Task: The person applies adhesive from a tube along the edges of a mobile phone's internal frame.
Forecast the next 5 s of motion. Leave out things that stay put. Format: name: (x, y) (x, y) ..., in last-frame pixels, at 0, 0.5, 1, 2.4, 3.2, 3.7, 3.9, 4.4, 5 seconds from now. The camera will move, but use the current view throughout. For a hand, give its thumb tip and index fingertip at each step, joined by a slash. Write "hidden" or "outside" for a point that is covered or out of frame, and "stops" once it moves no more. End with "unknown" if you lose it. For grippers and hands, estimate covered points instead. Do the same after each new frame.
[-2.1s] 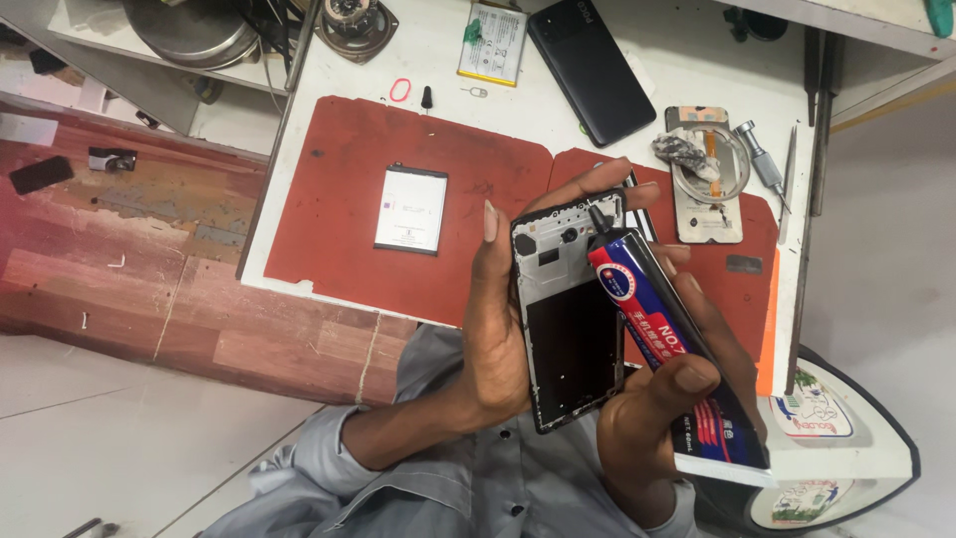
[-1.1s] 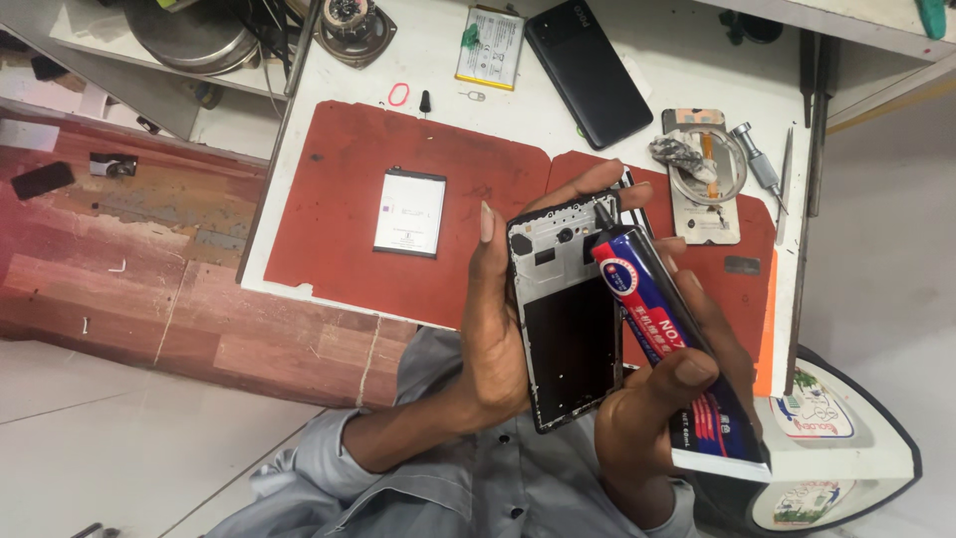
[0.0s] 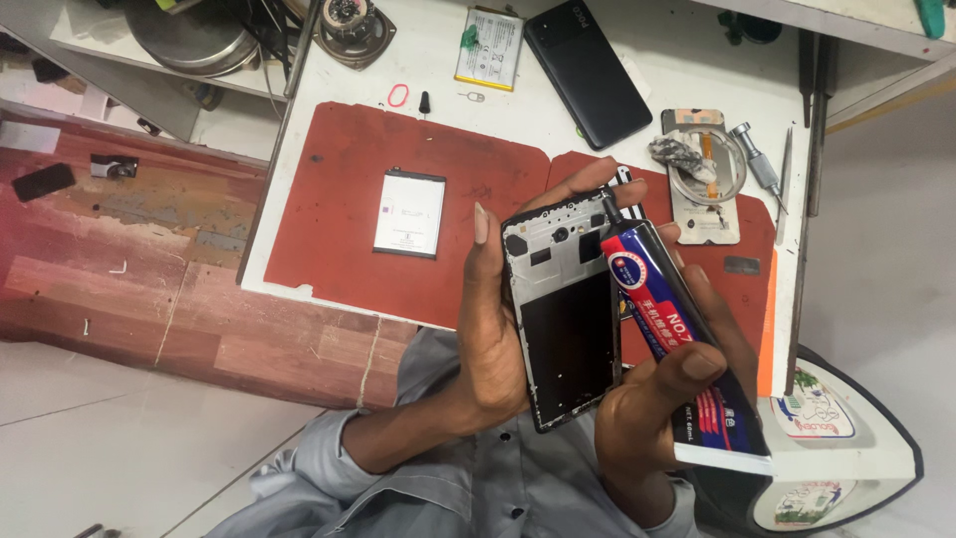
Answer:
black and silver phone frame: (566, 305) (564, 305) (560, 305) (596, 275) (578, 308) (580, 260) stops
blue and red adhesive tube: (686, 339) (688, 335) (690, 338) (706, 283) (792, 305) (633, 351) (624, 346) stops
left hand: (469, 214)/(604, 176) (470, 216)/(601, 171) (462, 217)/(593, 168) (521, 293)/(559, 133) (544, 230)/(640, 227) (551, 184)/(643, 178) (552, 186)/(645, 177) (551, 194)/(640, 186) (551, 185)/(639, 185)
right hand: (710, 355)/(695, 291) (715, 353)/(702, 289) (721, 351)/(706, 298) (738, 315)/(683, 253) (843, 327)/(781, 253) (665, 369)/(629, 294) (650, 357)/(623, 293) (643, 353)/(619, 294) (643, 349)/(615, 288)

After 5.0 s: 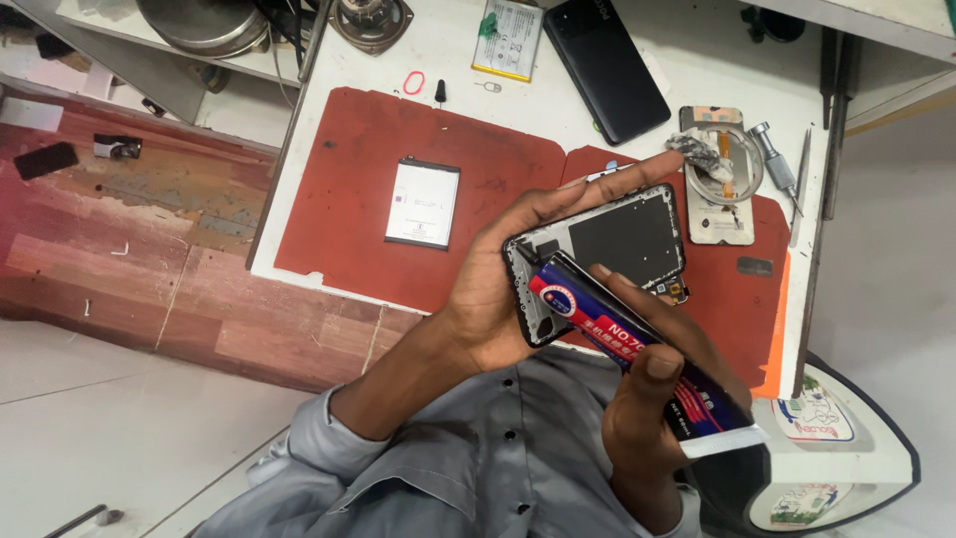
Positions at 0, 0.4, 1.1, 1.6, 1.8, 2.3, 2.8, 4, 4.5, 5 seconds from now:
blue and red adhesive tube: (636, 345) (638, 345) (641, 345) (641, 345) (648, 344) (646, 343) (650, 344) (659, 339) stops
left hand: (571, 179)/(659, 183) (573, 178)/(662, 179) (573, 178)/(664, 173) (570, 177)/(666, 176) (569, 176)/(664, 178) (567, 173)/(663, 177) (569, 174)/(665, 175) (565, 174)/(666, 164) stops
right hand: (662, 349)/(630, 286) (664, 349)/(634, 291) (673, 352)/(638, 291) (665, 350)/(639, 287) (676, 351)/(642, 287) (676, 354)/(646, 284) (676, 349)/(647, 289) (687, 342)/(654, 288) (688, 343)/(658, 290) (701, 345)/(662, 283)

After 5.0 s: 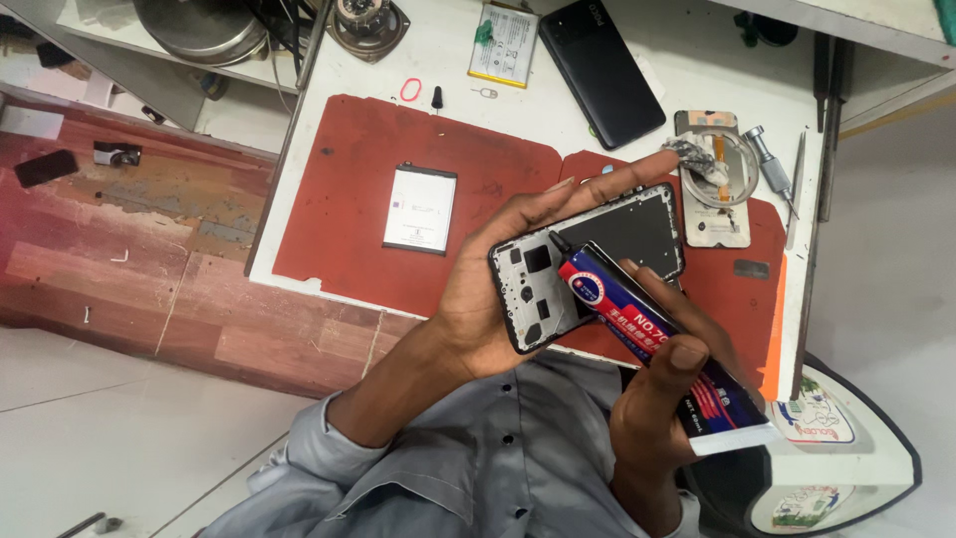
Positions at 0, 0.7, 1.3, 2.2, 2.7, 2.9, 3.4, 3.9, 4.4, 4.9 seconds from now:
blue and red adhesive tube: (659, 341) (663, 337) (668, 331) (668, 333) (671, 334) (687, 335) (689, 373) (689, 362) stops
left hand: (556, 177)/(654, 164) (552, 179)/(653, 167) (550, 179)/(643, 169) (549, 179)/(646, 165) (548, 177)/(643, 170) (542, 179)/(643, 165) (528, 172)/(641, 194) (532, 177)/(646, 196) (535, 162)/(652, 187) (534, 168)/(642, 183)
right hand: (694, 344)/(656, 284) (695, 337)/(665, 291) (697, 332)/(667, 291) (701, 337)/(668, 289) (704, 337)/(670, 294) (723, 346)/(690, 294) (724, 394)/(702, 307) (719, 377)/(698, 296) stops

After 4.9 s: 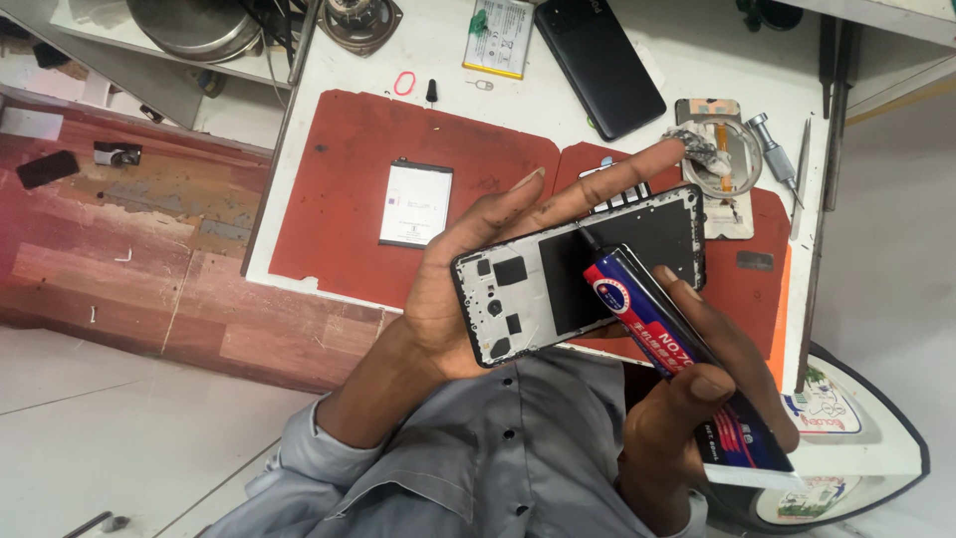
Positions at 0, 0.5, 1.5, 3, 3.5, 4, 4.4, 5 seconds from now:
blue and red adhesive tube: (684, 359) (694, 358) (698, 354) (710, 354) (708, 355) (720, 345) (724, 346) (738, 351)
left hand: (527, 164)/(641, 178) (529, 161)/(659, 175) (526, 162)/(657, 170) (518, 166)/(652, 161) (517, 169)/(649, 160) (515, 167)/(648, 160) (513, 166)/(652, 160) (506, 168)/(642, 163)
right hand: (718, 376)/(697, 297) (724, 383)/(701, 301) (730, 376)/(706, 296) (745, 370)/(716, 300) (749, 370)/(720, 297) (760, 355)/(733, 289) (765, 364)/(734, 291) (774, 369)/(750, 299)

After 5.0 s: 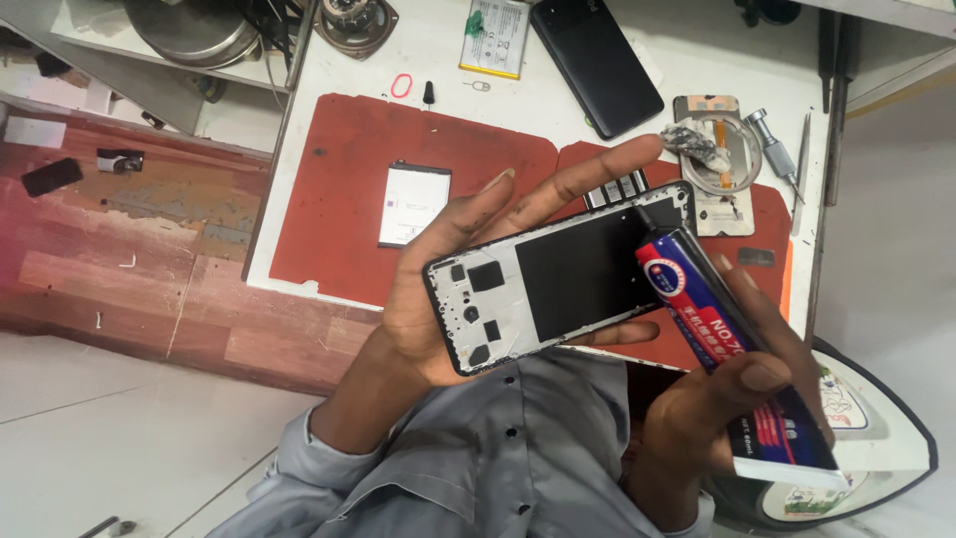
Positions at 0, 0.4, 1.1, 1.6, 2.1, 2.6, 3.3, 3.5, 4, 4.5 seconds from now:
black and silver phone frame: (560, 278) (544, 276) (543, 281) stops
blue and red adhesive tube: (735, 348) (740, 374) (719, 363) (720, 359) (718, 358) (729, 352) (737, 349) (736, 350) (734, 349) (752, 341)
left hand: (495, 168)/(634, 160) (462, 163)/(615, 157) (464, 166)/(621, 170) stops
right hand: (770, 366)/(747, 295) (777, 400)/(753, 305) (742, 388)/(716, 291) (751, 370)/(723, 286) (754, 366)/(718, 291) (766, 370)/(727, 285) (770, 365)/(735, 285) (765, 360)/(734, 285) (765, 362)/(738, 285) (788, 359)/(753, 283)

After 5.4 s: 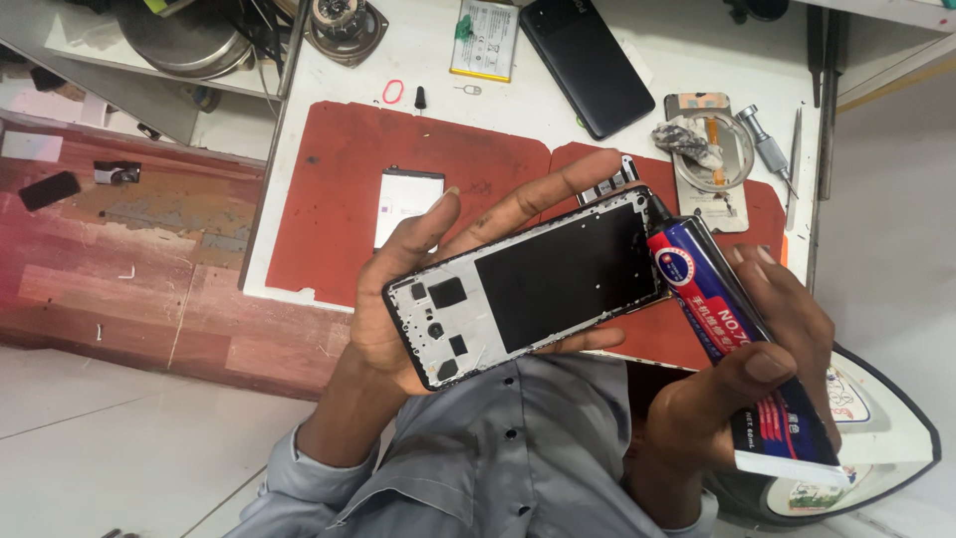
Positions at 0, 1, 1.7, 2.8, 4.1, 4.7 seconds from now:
blue and red adhesive tube: (744, 341) (749, 339) (745, 342) (746, 345) (755, 360) (743, 348)
left hand: (437, 181)/(596, 171) (436, 198)/(591, 172) (447, 227)/(592, 170) (454, 237)/(591, 165) (451, 212)/(589, 158) (453, 220)/(590, 158)
right hand: (782, 353)/(749, 280) (787, 346)/(755, 282) (781, 351)/(750, 280) (776, 354)/(746, 284) (798, 377)/(765, 296) (774, 365)/(751, 285)

